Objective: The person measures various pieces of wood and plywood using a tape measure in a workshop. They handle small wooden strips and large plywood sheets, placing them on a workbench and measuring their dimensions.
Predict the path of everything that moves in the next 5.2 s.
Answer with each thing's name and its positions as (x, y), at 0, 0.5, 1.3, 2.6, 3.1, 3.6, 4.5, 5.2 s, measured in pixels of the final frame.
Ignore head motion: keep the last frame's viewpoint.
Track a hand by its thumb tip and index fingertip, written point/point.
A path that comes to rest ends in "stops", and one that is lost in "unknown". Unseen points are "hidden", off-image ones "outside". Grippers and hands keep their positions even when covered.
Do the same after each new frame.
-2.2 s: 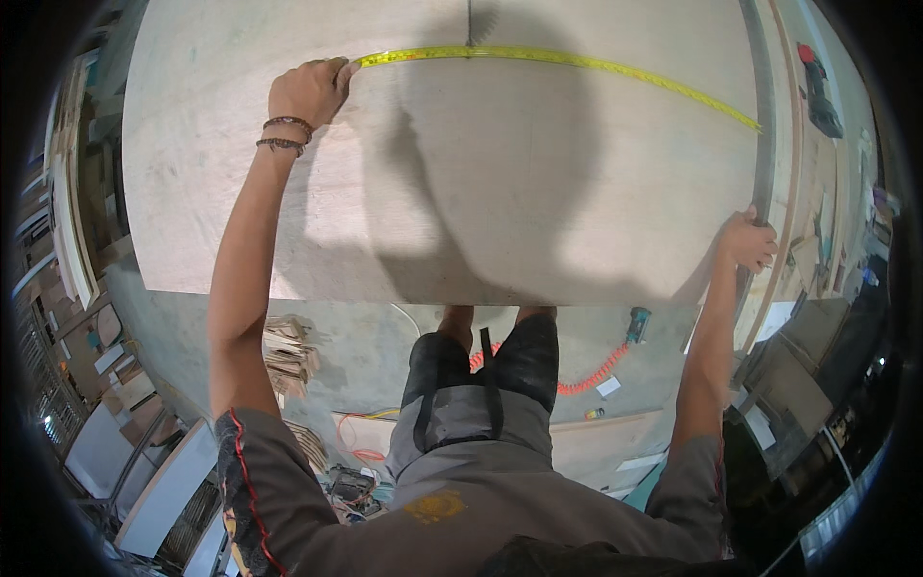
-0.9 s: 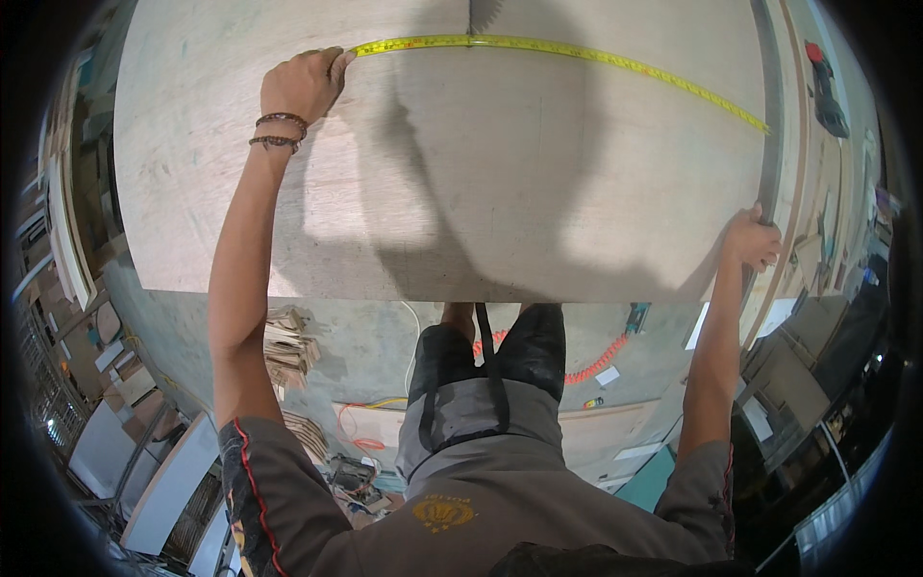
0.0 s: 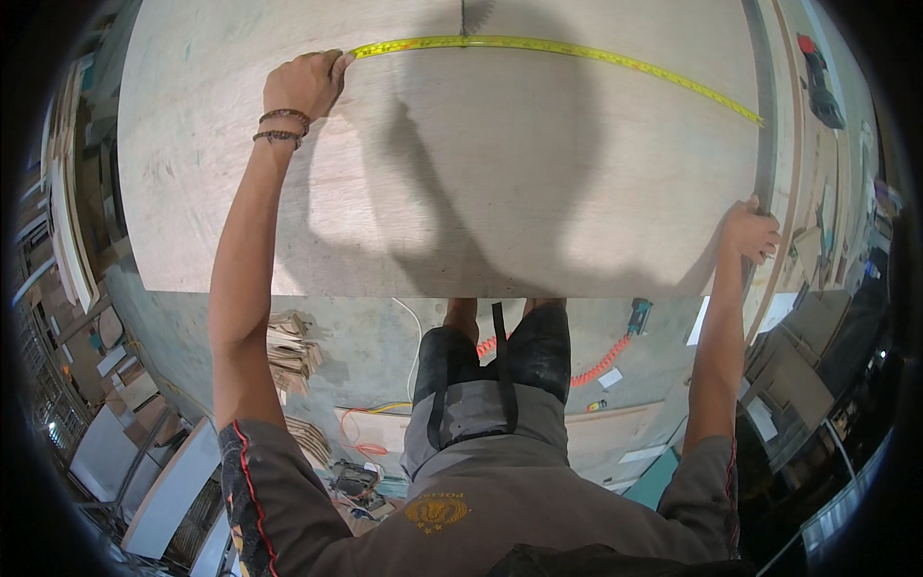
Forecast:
yellow tape measure: (531, 45) (530, 43) (500, 34) (490, 40) (486, 40) (493, 44) (485, 32) (489, 34)
wooden saw fence with metal edge: (779, 137) (776, 132) (722, 143) (760, 102) (758, 101) (732, 115) (722, 108) (729, 104)
left hand: (350, 56)/(337, 61) (349, 55)/(334, 64) (288, 78)/(272, 87) (307, 72)/(298, 86) (304, 75)/(296, 88) (280, 96)/(271, 102) stops
right hand: (754, 198)/(769, 224) (753, 197)/(768, 222) (739, 356)/(737, 357) (738, 188)/(754, 206) (739, 186)/(755, 205) (727, 185)/(742, 197) (722, 175)/(734, 185) (724, 176)/(736, 187)

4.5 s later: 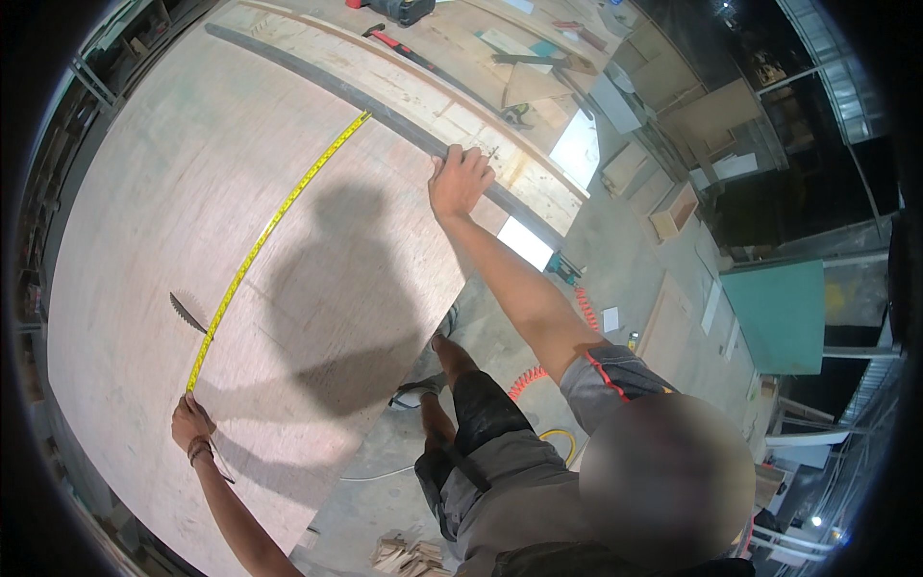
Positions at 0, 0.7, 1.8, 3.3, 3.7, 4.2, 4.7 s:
yellow tape measure: (254, 251) (256, 251) (246, 271) (241, 280) (239, 285) stops
wooden saw fence with metal edge: (411, 115) (410, 107) (413, 92) (402, 83) stops
right hand: (438, 162)/(452, 155) (439, 160)/(454, 153) (446, 151)/(467, 145) (453, 145)/(478, 136) (455, 146)/(480, 136) stops

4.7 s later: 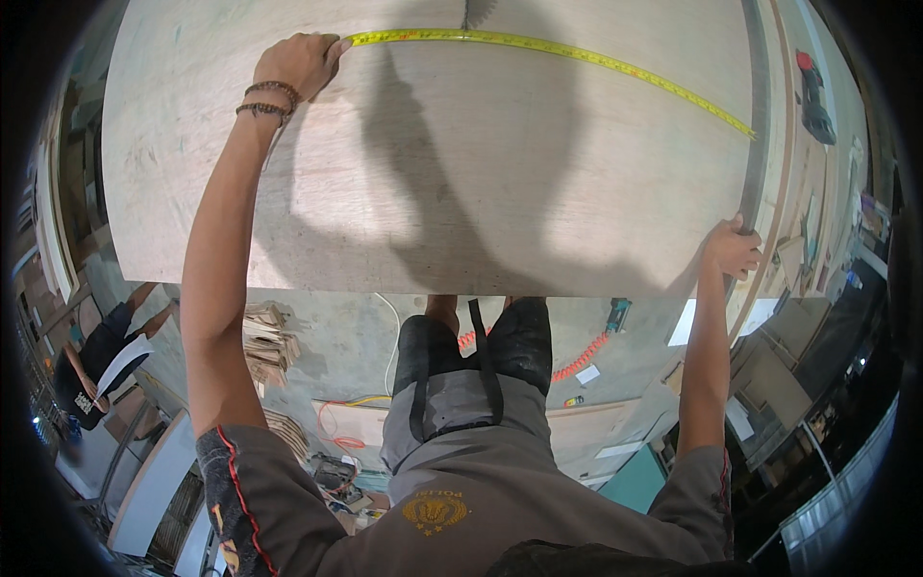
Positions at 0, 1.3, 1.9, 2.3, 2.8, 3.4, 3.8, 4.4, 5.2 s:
yellow tape measure: (526, 43) (527, 41) (528, 43) (529, 41) (519, 60) (465, 49) (533, 308) (646, 383) (683, 330)
wooden saw fence with metal edge: (769, 144) hidden (769, 143) (767, 143) (748, 184) (742, 160) (733, 147) stops
hammer with red and black handle: hidden hidden hidden hidden (798, 147) (798, 147) (798, 147) (786, 129) (754, 310)
left hand: (348, 42)/(332, 47) (348, 41)/(334, 42) (349, 42)/(335, 46) (343, 41)/(328, 48) (302, 75)/(288, 78) (293, 160)/(288, 174) (529, 335)/(528, 341) (672, 346)/(654, 323) (707, 303)/(695, 278)

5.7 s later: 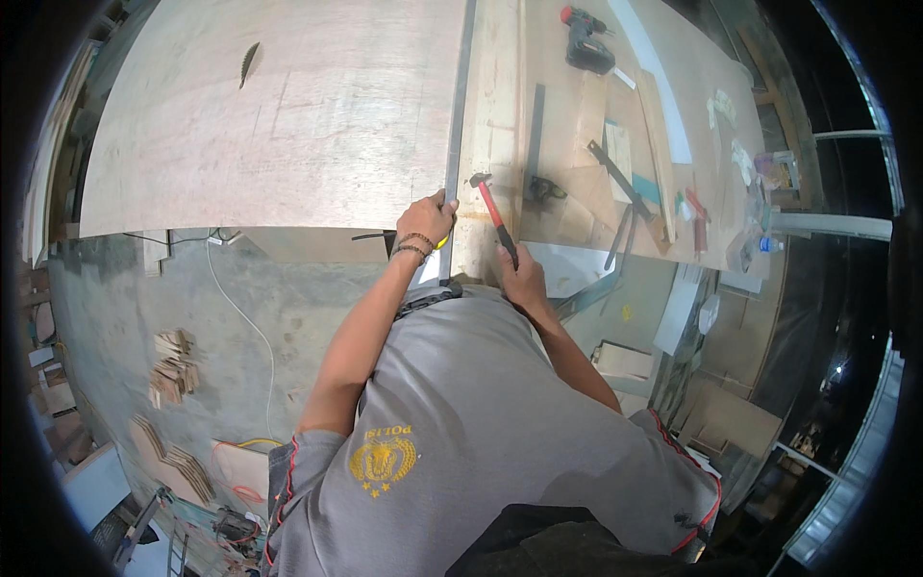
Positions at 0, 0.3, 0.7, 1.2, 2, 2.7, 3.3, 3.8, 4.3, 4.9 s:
yellow tape measure: (440, 242) (442, 237) (441, 239) (442, 239) (444, 239) (440, 235) (448, 165) (444, 153) (448, 150) (485, 135)
hammer with red and black handle: (495, 216) (494, 215) (494, 209) (490, 212) (497, 203) (487, 198) outside outside outside (509, 25)
left hand: (454, 205)/(442, 195) (457, 201)/(443, 192) (454, 201)/(443, 193) (454, 202)/(442, 194) (456, 201)/(443, 194) (453, 195)/(443, 184) (469, 126)/(454, 115) (464, 131)/(449, 119) (467, 130)/(455, 118) (467, 121)/(450, 113)
right hand: (502, 249)/(510, 256) (500, 250)/(510, 257) (500, 244)/(508, 250) (496, 244)/(506, 254) (502, 244)/(508, 246) (499, 238)/(506, 239) (502, 8)/(513, 2) outside outside (507, 52)/(519, 38)

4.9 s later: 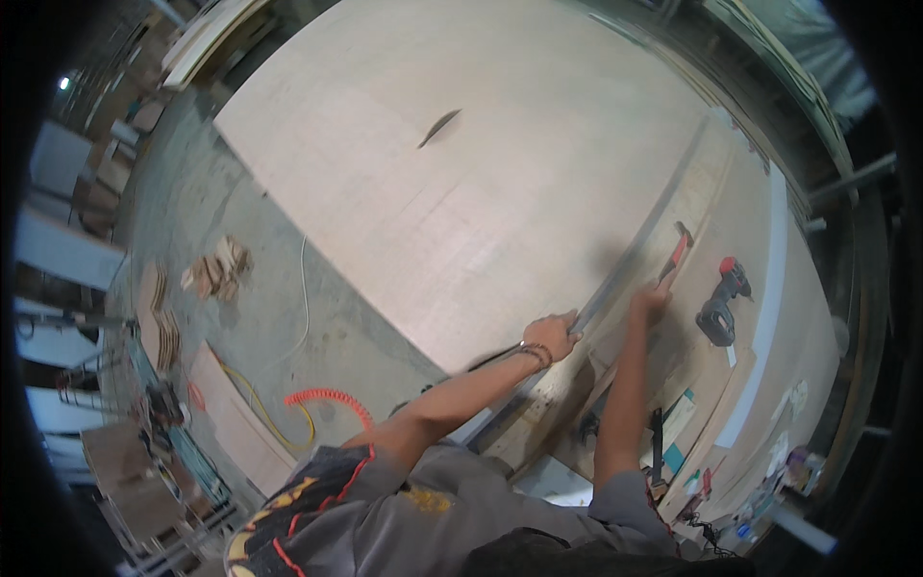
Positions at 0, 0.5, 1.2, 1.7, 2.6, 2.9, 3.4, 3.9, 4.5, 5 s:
yellow tape measure: (585, 359) (615, 370) (609, 345) stops
hammer with red and black handle: (675, 257) (658, 269) stops
square plywood panel: (399, 300) (399, 300) (399, 300) (388, 276) (392, 339) (386, 339) (316, 371) (234, 431) (278, 363) (352, 351)
left hand: (580, 335)/(573, 313) (608, 349)/(586, 330) (337, 394)/(335, 386) (270, 384)/(278, 388) (294, 167)/(300, 164) (289, 155)/(297, 152) (287, 137)/(295, 137) (272, 240)/(282, 252) (235, 271)/(265, 251) (289, 280)/(305, 252)
right hand: (656, 281)/(675, 271) (598, 366)/(605, 354) (396, 349)/(398, 339) (397, 275)/(411, 262) (377, 337)/(374, 346) (363, 345)/(369, 343) (278, 397)/(284, 396) (143, 442)/(157, 450) (199, 424)/(214, 426) (286, 425)/(307, 416)

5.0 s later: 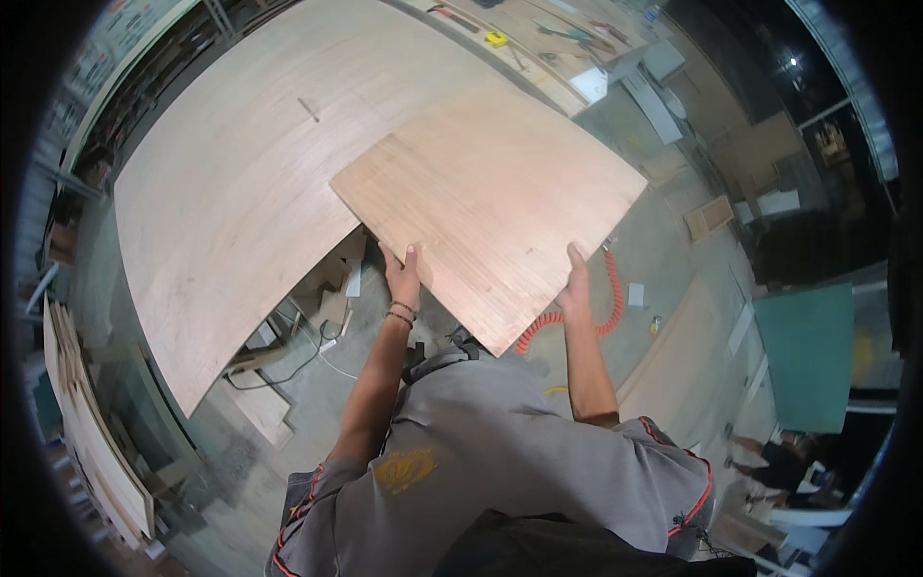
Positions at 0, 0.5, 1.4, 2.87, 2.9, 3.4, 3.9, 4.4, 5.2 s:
square plywood panel: (487, 209) (484, 190) (449, 195) (469, 187) (468, 185) (461, 161) (445, 150) (432, 138) (420, 111)
left hand: (410, 249)/(381, 243) (408, 248)/(392, 242) (358, 188)/(366, 180) (412, 254)/(381, 240) (410, 250)/(379, 236) (402, 219)/(375, 207) (387, 202)/(360, 192) (367, 185)/(343, 174) (371, 198)/(355, 184)
right hand: (570, 244)/(556, 240) (544, 238)/(537, 251) (532, 273)/(542, 250) (567, 209)/(555, 222) (563, 207)/(554, 222) (549, 187)/(546, 203) (531, 173)/(535, 194) (511, 150)/(510, 171) (478, 180)/(463, 152)

